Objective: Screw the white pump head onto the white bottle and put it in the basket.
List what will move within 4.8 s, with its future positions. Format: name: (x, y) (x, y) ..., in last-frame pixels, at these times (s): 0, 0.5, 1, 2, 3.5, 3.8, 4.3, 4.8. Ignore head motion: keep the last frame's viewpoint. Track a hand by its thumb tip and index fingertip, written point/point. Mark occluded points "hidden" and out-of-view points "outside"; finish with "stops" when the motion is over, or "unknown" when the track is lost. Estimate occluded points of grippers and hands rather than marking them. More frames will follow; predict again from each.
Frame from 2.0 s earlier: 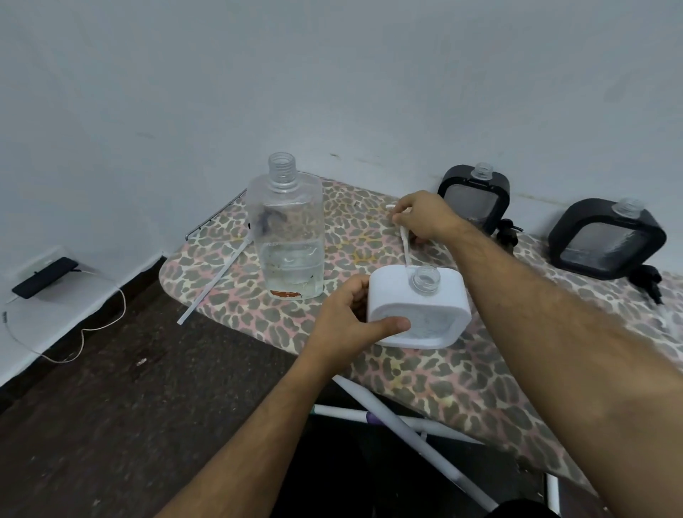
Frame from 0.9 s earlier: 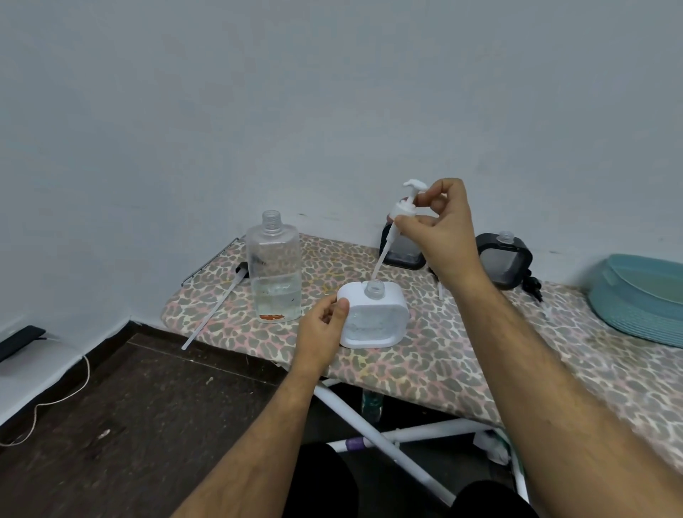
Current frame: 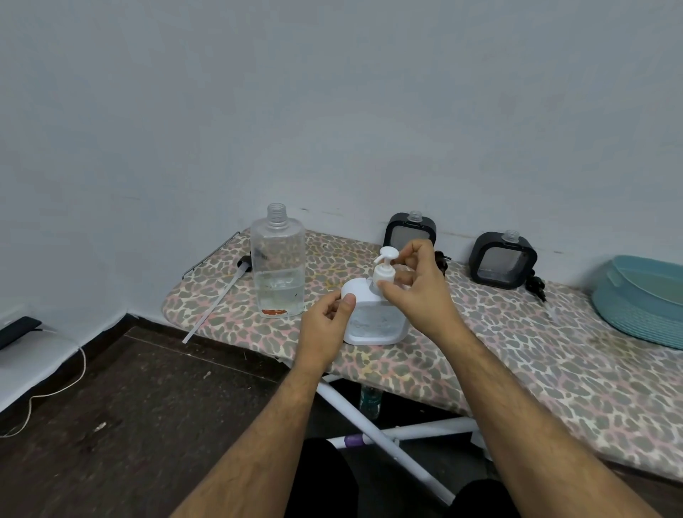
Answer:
right hand: (379, 281)/(399, 256) (375, 284)/(397, 259) (387, 284)/(396, 229) (383, 285)/(392, 231) (382, 288)/(387, 240) (378, 290)/(388, 237) (377, 290)/(385, 242) (372, 293)/(380, 243)

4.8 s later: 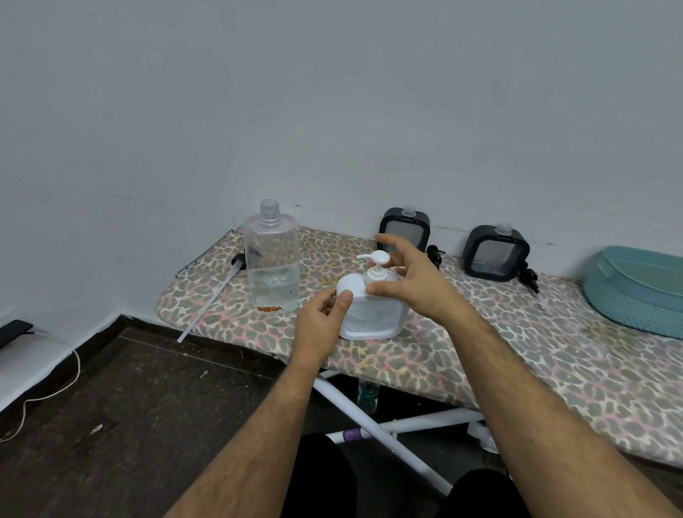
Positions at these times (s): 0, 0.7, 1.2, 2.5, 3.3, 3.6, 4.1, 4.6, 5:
white pump head: (378, 268) (376, 268) (375, 268) (376, 269) (406, 262) (474, 245) (637, 219) outside outside
white square bottle: (371, 308) (371, 307) (367, 308) (371, 307) (397, 304) (459, 291) (608, 269) outside outside
left hand: (347, 290)/(351, 290) (346, 290)/(350, 291) (350, 292)/(350, 292) (349, 305)/(339, 287) (370, 298)/(367, 276) (432, 278)/(437, 262) (579, 245)/(585, 236) (670, 234)/(681, 227) outside
right hand: (367, 287)/(374, 238) (373, 283)/(376, 243) (366, 279)/(386, 259) (402, 304)/(404, 277) (423, 314)/(427, 284) (489, 304)/(496, 275) (648, 279)/(663, 256) outside outside

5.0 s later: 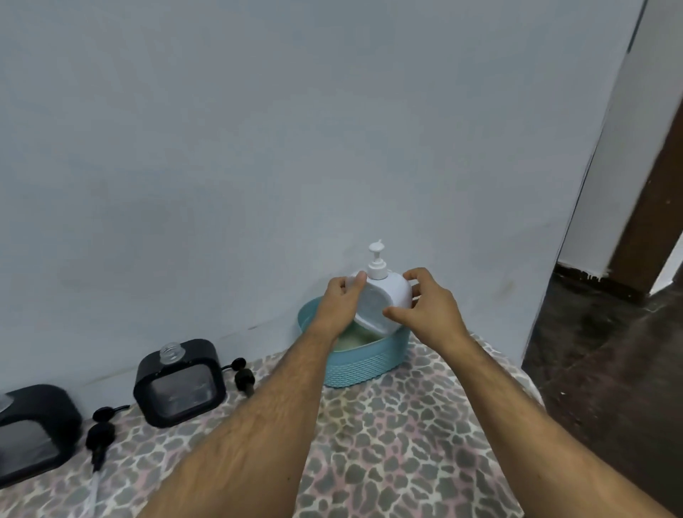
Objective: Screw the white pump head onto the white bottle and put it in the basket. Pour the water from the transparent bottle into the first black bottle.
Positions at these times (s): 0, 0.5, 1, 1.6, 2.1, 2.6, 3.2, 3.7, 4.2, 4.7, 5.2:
white pump head: (377, 262) (387, 281) (382, 290) stops
white square bottle: (379, 302) (384, 315) (377, 319) (375, 312) stops
black square bottle: (30, 435) (30, 435) (30, 435) (30, 435) (30, 435) (30, 435) (30, 435) (33, 424) (14, 448) outside outside
left hand: (362, 270)/(356, 280) (375, 290)/(370, 294) (373, 299)/(363, 301) (359, 303)/(339, 290) (200, 446)/(184, 371) outside outside outside outside outside outside
right hand: (384, 311)/(401, 278) (382, 330)/(408, 303) (379, 328)/(396, 296) (372, 307)/(384, 289) (223, 416)/(265, 344) outside/(43, 505) outside/(14, 488) (20, 443)/(66, 374) (2, 462)/(38, 397) outside outside

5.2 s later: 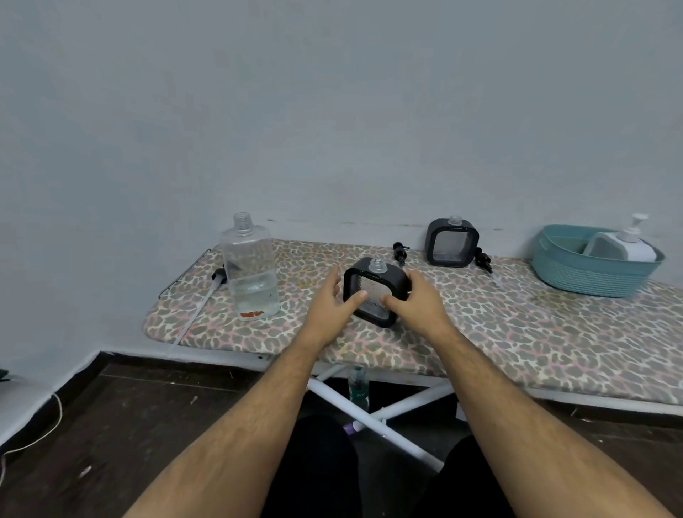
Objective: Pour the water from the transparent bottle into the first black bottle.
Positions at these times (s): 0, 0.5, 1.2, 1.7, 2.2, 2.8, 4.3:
tall transparent bottle: (250, 269) (250, 269) (259, 271) (304, 283) (309, 290) (308, 280) (308, 267)
left hand: (365, 292)/(339, 265) (252, 279)/(217, 266) (273, 283)/(244, 262) (309, 293)/(299, 249) (317, 292)/(317, 256) (316, 281)/(315, 243) (317, 271)/(324, 232)
right hand: (381, 298)/(395, 279) (381, 298)/(395, 281) (374, 301)/(393, 281) (374, 304)/(395, 263) (373, 304)/(393, 264) stops

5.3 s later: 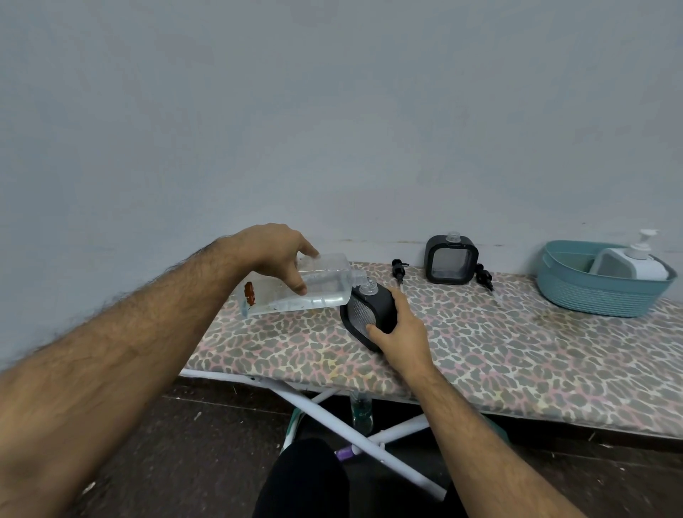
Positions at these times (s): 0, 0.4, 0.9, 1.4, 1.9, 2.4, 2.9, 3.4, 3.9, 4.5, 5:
tall transparent bottle: (300, 285) (299, 285) (299, 284) (299, 282) (300, 282) (300, 282) (300, 281) (300, 280) (300, 279) (300, 291) (295, 302)
left hand: (307, 290)/(317, 250) (307, 290)/(317, 251) (308, 291)/(317, 250) (308, 291)/(318, 249) (308, 290)/(318, 250) (308, 289)/(318, 249) (309, 289)/(318, 250) (308, 288)/(319, 248) (309, 288)/(319, 248) (308, 298)/(316, 260) (301, 310)/(300, 279)

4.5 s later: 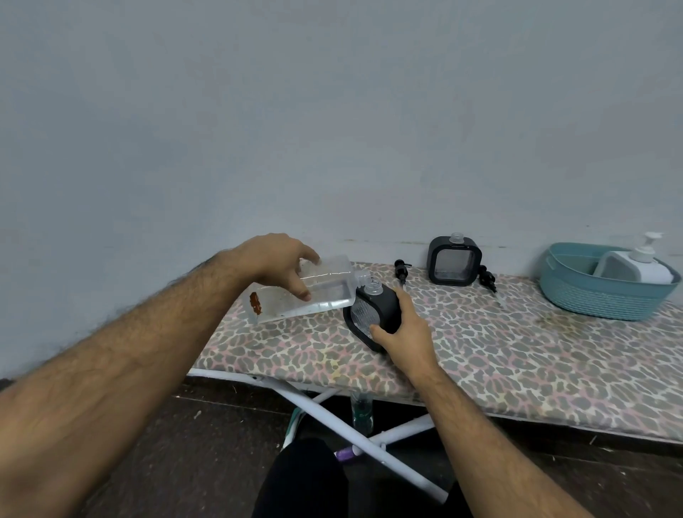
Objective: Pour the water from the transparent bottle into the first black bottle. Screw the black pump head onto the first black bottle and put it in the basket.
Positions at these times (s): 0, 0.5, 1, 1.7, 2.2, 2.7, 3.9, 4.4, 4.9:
tall transparent bottle: (304, 290) (299, 301) (282, 283) (270, 280) stops
black pump head: (401, 271) (401, 271) (401, 271) (401, 271) (401, 271) (401, 271) (392, 265) (401, 240) (376, 232)
left hand: (312, 297)/(320, 260) (304, 310)/(304, 278) (282, 292)/(274, 264) (270, 293)/(254, 270) (285, 311)/(280, 305) (361, 303)/(348, 285) (349, 300)/(353, 298) stops
right hand: (370, 327)/(389, 286) (371, 327)/(387, 287) (373, 328)/(390, 288) (374, 328)/(391, 290) (374, 326)/(395, 282) (385, 329)/(389, 282) (397, 272)/(390, 272) (397, 235)/(404, 233) (373, 233)/(381, 227)

